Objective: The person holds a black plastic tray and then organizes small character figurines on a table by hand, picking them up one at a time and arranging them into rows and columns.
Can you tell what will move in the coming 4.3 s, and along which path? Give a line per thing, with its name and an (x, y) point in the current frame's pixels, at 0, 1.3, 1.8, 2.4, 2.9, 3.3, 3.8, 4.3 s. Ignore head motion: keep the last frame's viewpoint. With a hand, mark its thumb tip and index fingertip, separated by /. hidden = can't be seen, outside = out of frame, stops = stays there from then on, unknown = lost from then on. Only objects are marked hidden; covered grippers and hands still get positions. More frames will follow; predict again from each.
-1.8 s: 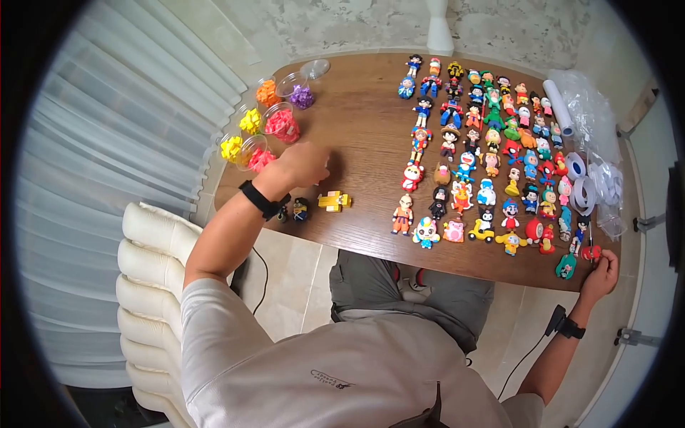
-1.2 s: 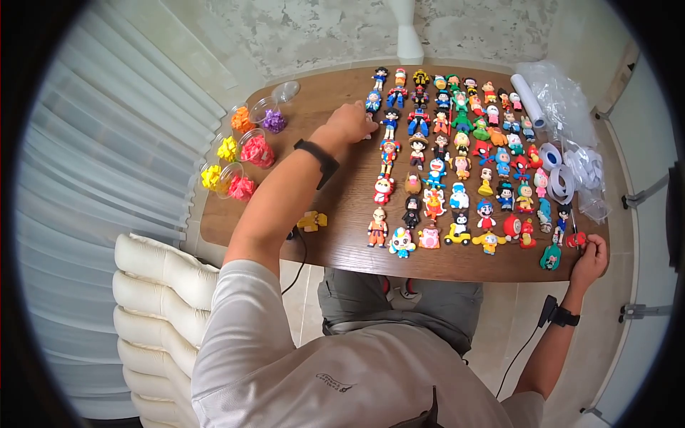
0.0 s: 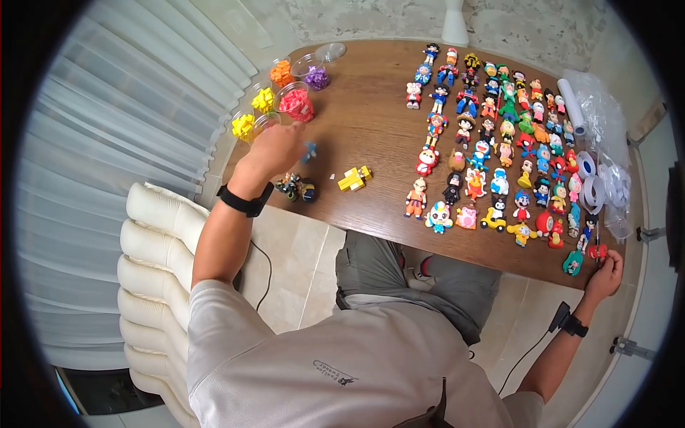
round blue figurine: (308, 151) (410, 114) stops
yellow blocky figurine: (354, 179) (354, 179) (364, 176) (394, 150) stops
minion figurine in dark uniform: (307, 192) (307, 192) (307, 192) (307, 192) (307, 192) (310, 188) (368, 183) (384, 178)
left hand: (304, 148)/(302, 131) (416, 119)/(400, 103) (360, 187)/(366, 160) (395, 161)/(388, 139) (357, 140)/(355, 120) (310, 201)/(304, 172) (373, 195)/(371, 170) (384, 190)/(381, 164)

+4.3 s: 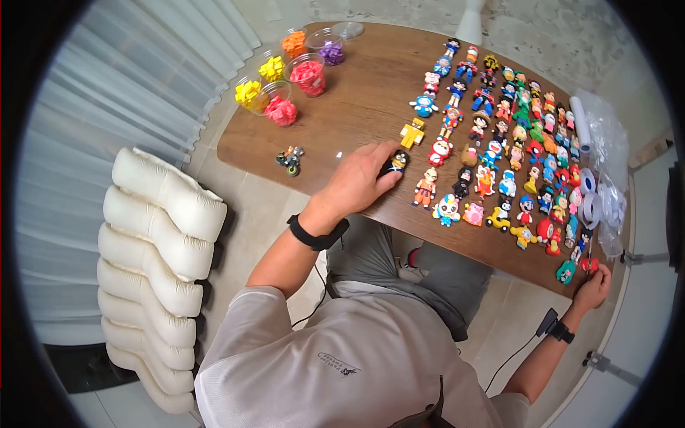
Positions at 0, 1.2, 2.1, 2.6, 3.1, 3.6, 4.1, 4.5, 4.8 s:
motorcycle figurine: (290, 160) (370, 201) (389, 192) stops
left hand: (397, 175)/(397, 148) (377, 217)/(367, 187) (398, 171)/(395, 144) (396, 142)/(390, 121) (416, 138)/(405, 128) (420, 114)/(405, 104) (430, 112)/(423, 94) (423, 112)/(417, 90) (387, 187)/(389, 166)

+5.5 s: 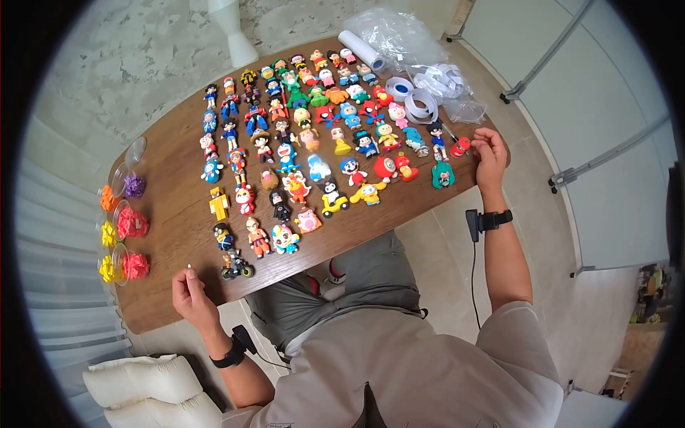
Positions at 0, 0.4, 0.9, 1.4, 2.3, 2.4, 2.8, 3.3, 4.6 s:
small red figurine: (460, 147) (461, 144) (386, 209) (307, 252) (181, 117) (184, 114) (194, 101) stops
left hand: (189, 271)/(194, 272) (192, 271)/(197, 272) (234, 273)/(223, 257) (305, 279)/(291, 233) (185, 127)/(180, 107) (186, 123)/(182, 105) (195, 110)/(193, 95) (198, 109)/(194, 101) (330, 130)/(341, 106)
right hand: (480, 141)/(477, 131) (461, 151)/(464, 134) (382, 207)/(388, 187) (303, 260)/(298, 225) (387, 187)/(386, 181) (389, 187)/(387, 181) (385, 189)/(383, 183) (383, 188)/(382, 184) (446, 168)/(456, 156)

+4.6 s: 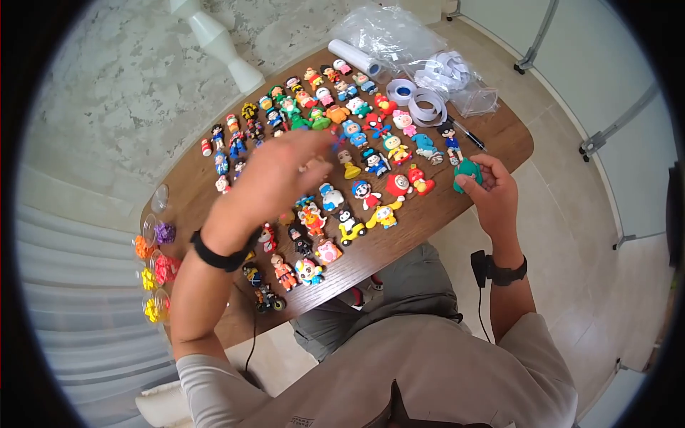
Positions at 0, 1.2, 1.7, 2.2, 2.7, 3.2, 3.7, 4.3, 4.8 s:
teal-haired figurine: (467, 175) (207, 166) stops
black-haired boy figurine in blue jacket: (451, 140) (451, 140) (449, 140) (451, 143) (377, 190) (197, 190) (213, 189) stops
left hand: (324, 168)/(330, 140) (208, 174)/(202, 162) (203, 182)/(192, 159) (193, 170)/(184, 149) (359, 228)/(359, 211) (199, 191)/(202, 196) (211, 195)/(211, 195) (200, 183)/(201, 186) (206, 172)/(207, 170)
right hand: (459, 178)/(469, 161) (457, 165)/(458, 159) (455, 157)/(466, 140) (455, 158)/(462, 161) (380, 215)/(380, 204) (460, 160)/(458, 158) (457, 163)/(456, 163) stops

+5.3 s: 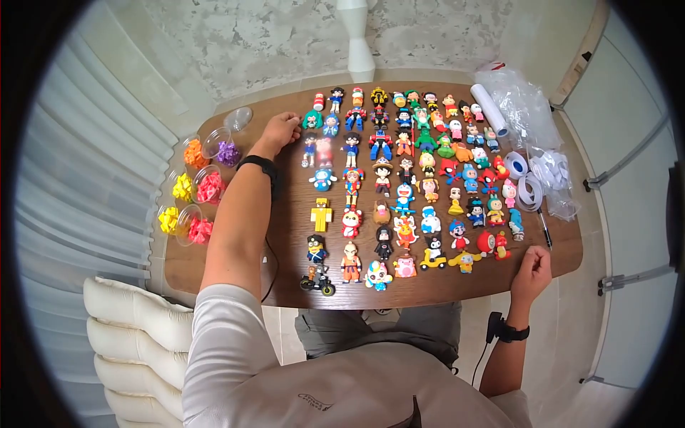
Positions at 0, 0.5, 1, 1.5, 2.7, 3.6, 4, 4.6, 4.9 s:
left hand: (298, 118)/(303, 121) (292, 123)/(295, 130) (280, 146)/(281, 157) (234, 247)/(240, 254) (258, 266)/(257, 275) stops
right hand: (532, 249)/(530, 250) (532, 250)/(533, 250) (536, 252)/(535, 251) (535, 249)/(533, 247) (531, 248)/(530, 249) (533, 251)/(531, 249) (531, 251)/(530, 252) (536, 251)/(534, 250) (538, 253)/(546, 244)

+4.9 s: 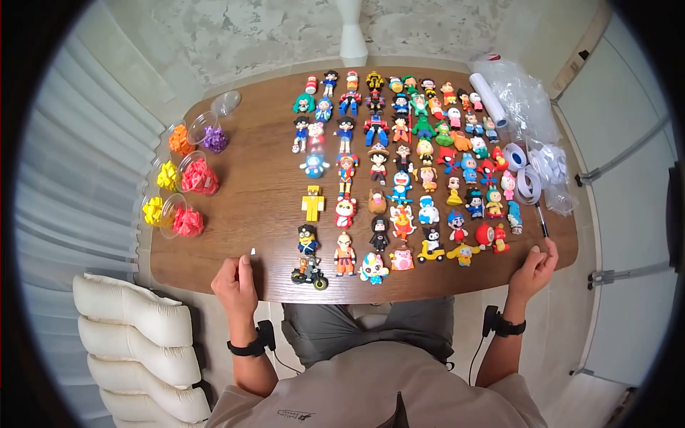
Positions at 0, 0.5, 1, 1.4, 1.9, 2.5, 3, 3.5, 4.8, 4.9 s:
right hand: (537, 248)/(545, 239) (537, 251)/(555, 236) (572, 228)/(593, 219) (585, 208)/(580, 212) (580, 214)/(576, 213) (576, 242)/(570, 239) (554, 237)/(550, 238) stops

